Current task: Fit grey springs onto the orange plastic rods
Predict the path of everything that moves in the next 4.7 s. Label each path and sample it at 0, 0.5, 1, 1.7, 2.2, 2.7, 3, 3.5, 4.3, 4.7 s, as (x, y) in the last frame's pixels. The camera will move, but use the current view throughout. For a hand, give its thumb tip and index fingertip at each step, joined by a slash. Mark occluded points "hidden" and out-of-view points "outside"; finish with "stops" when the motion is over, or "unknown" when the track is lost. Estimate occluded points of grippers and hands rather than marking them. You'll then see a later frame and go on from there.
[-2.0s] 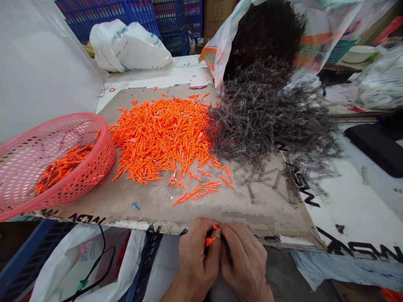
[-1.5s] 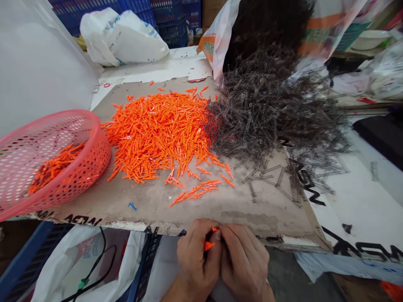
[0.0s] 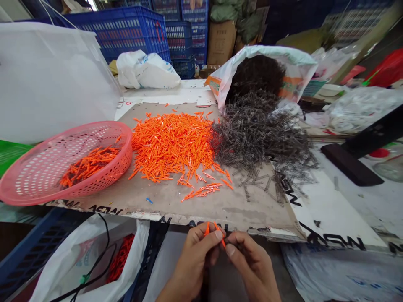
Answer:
bunch of orange plastic rods: (213, 232) (212, 244) (211, 249) (211, 249) (212, 247) (212, 249) (211, 248) (212, 247) (212, 248) (215, 253)
left hand: (222, 232)/(223, 244) (222, 246)/(225, 254) (223, 252)/(224, 255) (223, 252)/(223, 261) (224, 251)/(223, 260) (224, 253)/(222, 265) (223, 251)/(222, 262) (223, 250)/(221, 265) (223, 251)/(221, 263) (226, 255)/(224, 269)
right hand: (229, 247)/(224, 251) (230, 259)/(229, 260) (227, 261)/(224, 266) (226, 261)/(222, 268) (226, 260)/(224, 267) (226, 260)/(224, 269) (226, 259)/(222, 271) (227, 257)/(222, 273) (226, 260)/(223, 272) (228, 257)/(230, 280)

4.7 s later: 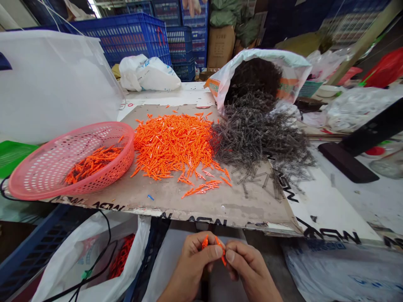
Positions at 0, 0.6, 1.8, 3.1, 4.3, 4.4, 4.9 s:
bunch of orange plastic rods: (213, 245) (211, 238) (208, 233) (203, 233) (199, 239) stops
left hand: (223, 247)/(222, 260) (220, 242)/(220, 251) (217, 234)/(214, 243) (214, 232)/(214, 236) (211, 237)/(208, 246) (211, 237)/(208, 247) (208, 238)/(205, 249)
right hand: (226, 249)/(228, 271) (221, 250)/(218, 266) (221, 235)/(217, 247) (215, 243)/(209, 237) (209, 245)/(205, 248) stops

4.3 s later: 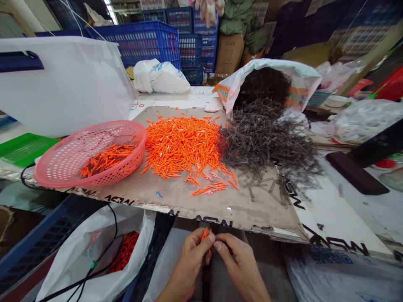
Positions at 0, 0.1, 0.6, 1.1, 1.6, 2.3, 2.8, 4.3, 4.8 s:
bunch of orange plastic rods: (206, 237) (206, 236) (204, 237) (204, 237) (206, 237) (207, 233) (208, 228) (163, 218) hidden
left hand: (218, 235)/(214, 244) (218, 235)/(214, 245) (214, 236)/(211, 246) (217, 236)/(212, 245) (218, 235)/(213, 245) (217, 230)/(215, 241) (220, 226)/(219, 233) (175, 212)/(176, 222) (150, 164)/(142, 145)
right hand: (216, 243)/(211, 246) (216, 242)/(211, 246) (214, 242)/(209, 246) (213, 246)/(209, 247) (213, 245)/(209, 244) (213, 239)/(209, 241) (216, 236)/(210, 234) unknown

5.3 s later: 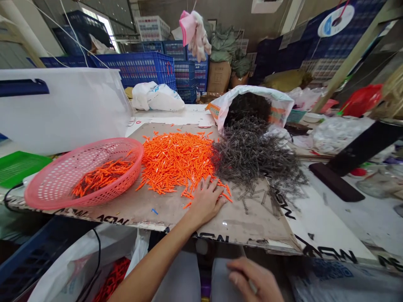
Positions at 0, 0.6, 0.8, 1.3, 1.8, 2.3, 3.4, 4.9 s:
left hand: (228, 199)/(227, 190) (222, 195)/(225, 193) (223, 197)/(226, 190) (227, 204)/(230, 194) (235, 220)/(237, 203) (232, 216)/(235, 200) (230, 205)/(228, 205) (225, 201)/(226, 200)
right hand: (229, 276)/(224, 274) (232, 198)/(228, 200) (229, 197)/(230, 190) (238, 195)/(236, 189) (241, 213)/(235, 210) (241, 211)/(239, 205) (238, 208)/(237, 202) (241, 206)/(239, 203)

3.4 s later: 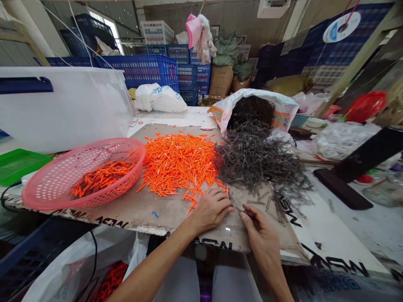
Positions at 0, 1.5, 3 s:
left hand: (234, 210)/(232, 210) (229, 206)/(229, 205) (227, 205)/(227, 207)
right hand: (243, 214)/(241, 207) (245, 212)/(243, 208) (245, 202)/(242, 202)

